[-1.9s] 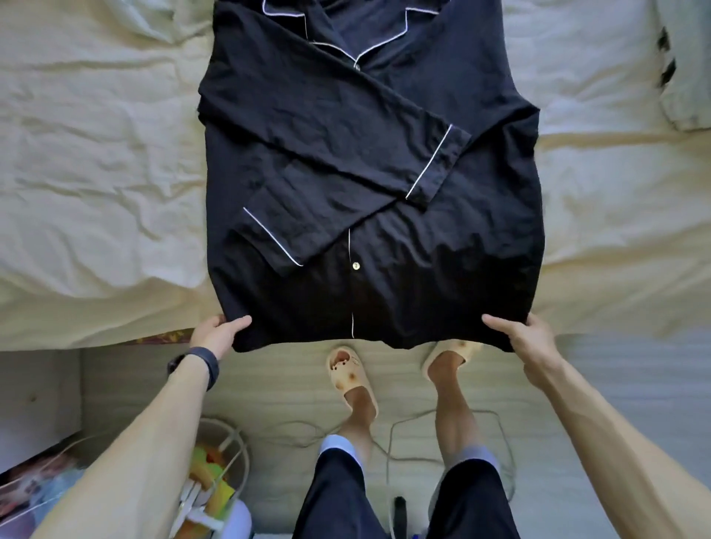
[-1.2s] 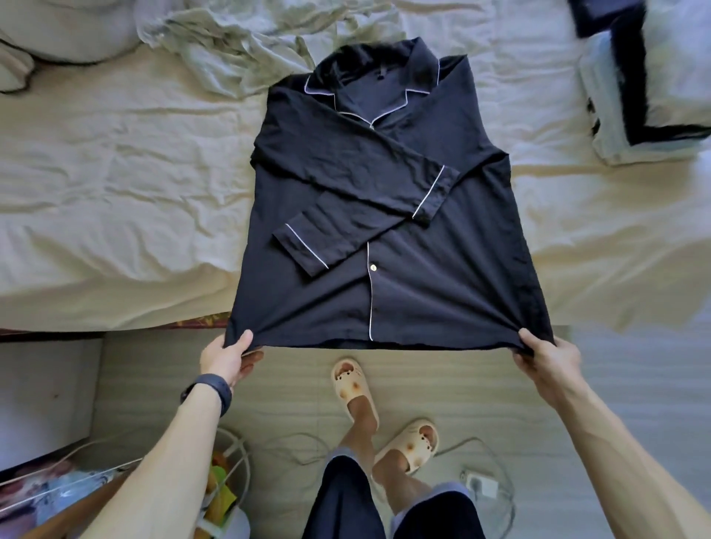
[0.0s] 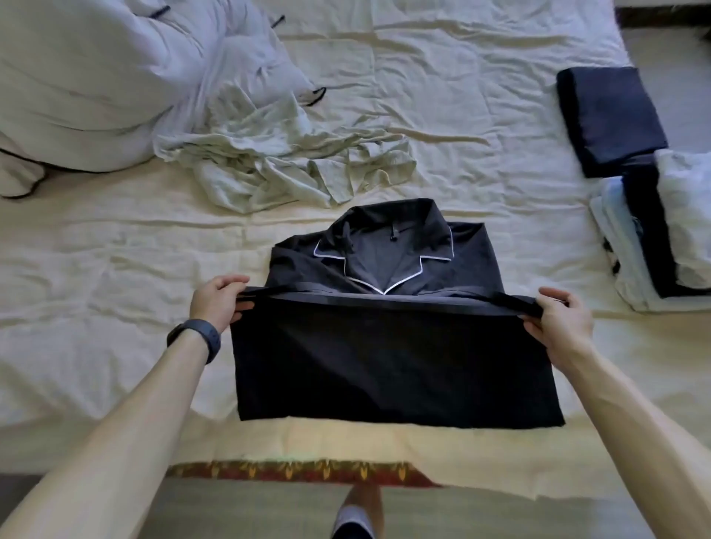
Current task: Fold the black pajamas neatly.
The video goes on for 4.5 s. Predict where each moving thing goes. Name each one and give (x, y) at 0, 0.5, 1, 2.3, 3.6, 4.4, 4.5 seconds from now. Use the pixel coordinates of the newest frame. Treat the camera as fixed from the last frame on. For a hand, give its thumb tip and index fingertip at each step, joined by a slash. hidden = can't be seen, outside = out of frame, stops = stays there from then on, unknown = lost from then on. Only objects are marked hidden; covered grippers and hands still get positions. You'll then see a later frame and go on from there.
black pajama top with white piping: (391, 328) (391, 306) (388, 304) (394, 301) (391, 293) (396, 287) (392, 285)
left hand: (240, 282)/(251, 277) (299, 274)/(297, 253) (312, 278)/(325, 272) (358, 254)/(350, 241) (366, 222)/(366, 221) (291, 240)/(281, 247) (273, 233)/(268, 241)
right hand: (535, 297)/(537, 291) (462, 273)/(473, 245) (444, 293)/(442, 282) (392, 268)/(417, 252) (412, 241)/(391, 223) (482, 234)/(497, 240) (493, 226)/(495, 237)

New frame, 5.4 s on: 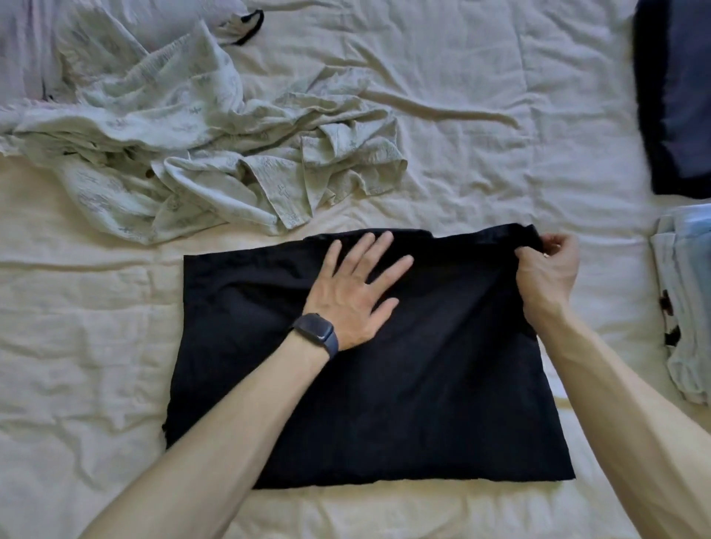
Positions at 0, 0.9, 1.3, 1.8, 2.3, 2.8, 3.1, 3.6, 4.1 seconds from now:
black pajama top with white piping: (372, 361) (364, 358) (363, 357) (356, 361) (356, 362) (355, 362) (366, 363) (382, 360) (368, 361)
left hand: (393, 300)/(404, 254) (339, 369)/(325, 331) (231, 415)/(177, 411) (164, 473)/(176, 479) (349, 456)/(337, 406) (427, 475)/(413, 418) (516, 451)/(529, 416) (479, 422)/(494, 437) (494, 452)/(501, 470)
right hand: (522, 250)/(535, 241) (418, 355)/(426, 313) (429, 441)/(458, 409) (531, 466)/(547, 454) (358, 440)/(366, 396) (504, 418)/(515, 371) (555, 355)/(540, 345) (532, 317)/(516, 328) (502, 304)/(522, 300)

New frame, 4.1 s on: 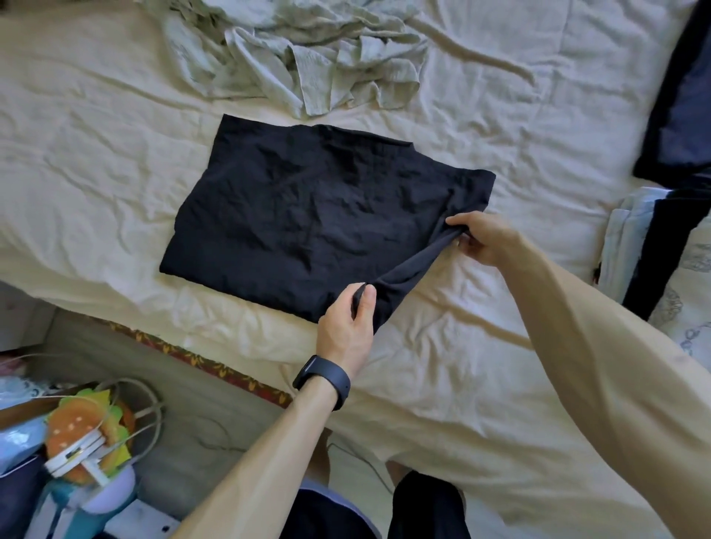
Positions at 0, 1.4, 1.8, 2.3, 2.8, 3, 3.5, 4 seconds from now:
black pajama top with white piping: (320, 220) (268, 221) (257, 209) (257, 209) (257, 209) (257, 209) (264, 217) (252, 235)
left hand: (368, 284)/(372, 304) (170, 267)/(174, 265) (188, 171)/(179, 149) (257, 167)/(260, 129) (320, 174)/(339, 149) (314, 174)/(331, 148) (175, 263)/(175, 269) (167, 288)/(172, 293)
right hand: (447, 225)/(462, 223) (201, 155)/(234, 133) (229, 202)/(238, 189) (263, 266)/(291, 243) (269, 286)/(295, 265) (266, 280)/(295, 262) (280, 283)/(280, 295) (279, 311)/(279, 320)

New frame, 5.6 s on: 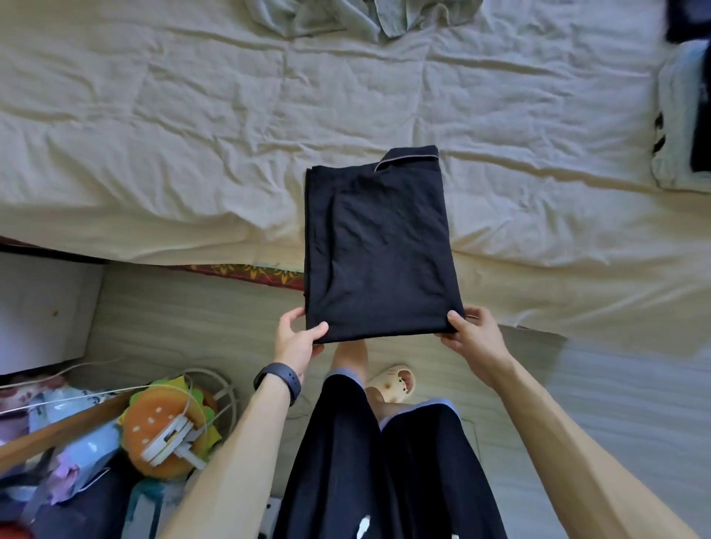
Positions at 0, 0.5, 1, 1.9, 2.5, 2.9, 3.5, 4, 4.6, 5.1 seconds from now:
black pajama top with white piping: (380, 250) (380, 232) (376, 210) (377, 199) (379, 202) (377, 202) (470, 169) outside hidden hidden
left hand: (322, 325)/(308, 309) (323, 289)/(323, 270) (309, 182)/(310, 204) (389, 202)/(382, 171) (318, 206)/(303, 212) (322, 205)/(319, 203) (401, 147)/(394, 134) outside unknown
right hand: (450, 313)/(454, 311) (452, 292)/(451, 259) (429, 156)/(430, 173) (398, 184)/(399, 162) (429, 180)/(441, 180) (428, 189)/(429, 182) (547, 168)/(553, 149) outside unknown

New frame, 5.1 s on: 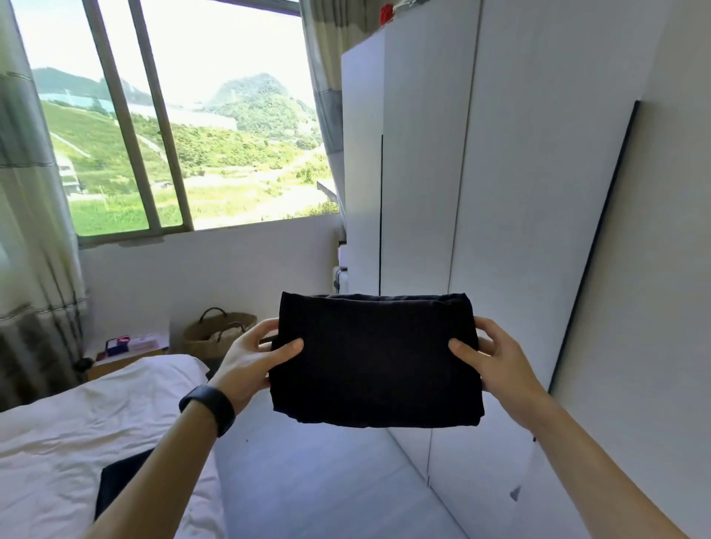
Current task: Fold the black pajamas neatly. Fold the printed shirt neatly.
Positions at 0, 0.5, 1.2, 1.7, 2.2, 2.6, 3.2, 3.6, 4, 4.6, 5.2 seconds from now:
black pajama top with white piping: (377, 360) (321, 324) (187, 447) (134, 485) (131, 498) (131, 509) stops
left hand: (300, 342)/(296, 322) (267, 330)/(250, 324) (152, 492)/(142, 506) (112, 521)/outside (107, 522)/outside (143, 498)/(112, 512) (144, 498)/(115, 512) (112, 471)/(93, 466) (78, 396)/(65, 389) outside unknown
right hand: (452, 338)/(456, 317) (359, 293)/(355, 281) (185, 403)/(177, 401) (124, 445)/(114, 444) (119, 458)/(113, 454) (121, 485)/(101, 487) (118, 480)/(99, 486) (132, 404)/(118, 407) (166, 334)/(157, 332) (138, 341)/(115, 337) unknown

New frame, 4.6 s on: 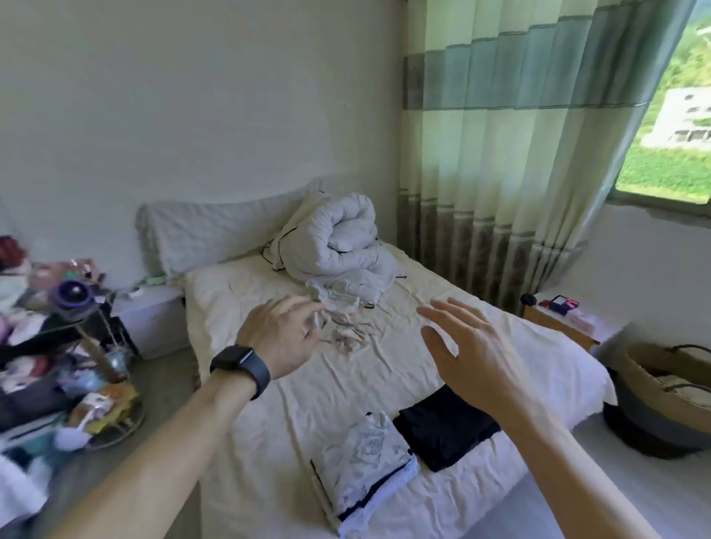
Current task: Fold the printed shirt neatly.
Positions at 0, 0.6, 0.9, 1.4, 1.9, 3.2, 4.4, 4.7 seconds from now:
pale green printed shirt: (344, 317) (344, 317) (344, 317) (344, 317) (344, 317) (327, 318) (254, 342) (254, 342)
left hand: (314, 324)/(322, 305) outside outside (91, 280)/(103, 269) (171, 274)/(181, 270) (264, 345)/(276, 332) (202, 345)/(206, 345) (246, 314)/(251, 312)
right hand: (424, 330)/(418, 310) (72, 398)/(71, 379) (36, 368)/(44, 350) (144, 279)/(151, 271) (198, 273)/(204, 270) (318, 336)/(328, 334) (217, 347)/(222, 352) (269, 322)/(278, 325)

